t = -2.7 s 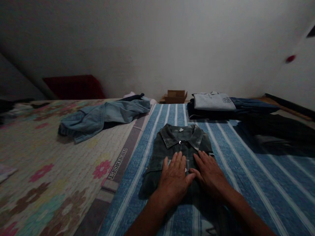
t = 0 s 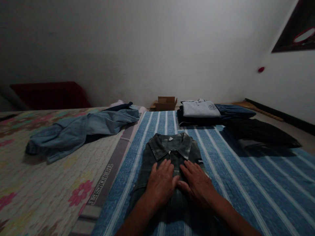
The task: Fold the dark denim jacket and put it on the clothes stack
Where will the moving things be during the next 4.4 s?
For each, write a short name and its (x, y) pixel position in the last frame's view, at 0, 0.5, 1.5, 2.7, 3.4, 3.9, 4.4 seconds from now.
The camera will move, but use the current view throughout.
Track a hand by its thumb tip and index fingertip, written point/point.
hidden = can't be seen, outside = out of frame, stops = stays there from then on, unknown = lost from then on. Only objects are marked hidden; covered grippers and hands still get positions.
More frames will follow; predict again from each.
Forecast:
left hand: (177, 175)/(176, 165) (183, 174)/(182, 163) (185, 171)/(187, 165) (176, 182)/(169, 168) (161, 176)/(153, 170) (145, 171)/(145, 173) (149, 164)/(145, 173)
right hand: (179, 182)/(180, 167) (181, 181)/(186, 165) (182, 181)/(188, 165) (184, 186)/(189, 169) (184, 186)/(188, 170) (196, 174)/(196, 165) (206, 167)/(205, 166)

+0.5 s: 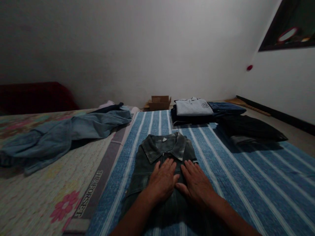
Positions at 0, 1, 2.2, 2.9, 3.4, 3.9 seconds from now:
left hand: (178, 176)/(177, 164) (180, 172)/(182, 166) (171, 185)/(163, 171) (155, 180)/(147, 174) (137, 176)/(138, 178) (142, 169)/(138, 179)
right hand: (176, 184)/(181, 166) (177, 183)/(183, 166) (180, 188)/(184, 170) (180, 188)/(184, 171) (191, 175)/(191, 166) (200, 167)/(200, 166)

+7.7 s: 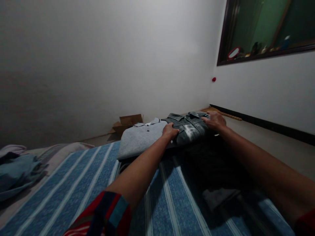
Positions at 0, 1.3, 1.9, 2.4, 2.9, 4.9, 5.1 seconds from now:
dark denim jacket: (190, 127) (193, 137) stops
left hand: (182, 129)/(176, 122) outside outside outside outside unknown
right hand: (202, 119)/(205, 115) outside outside outside outside unknown

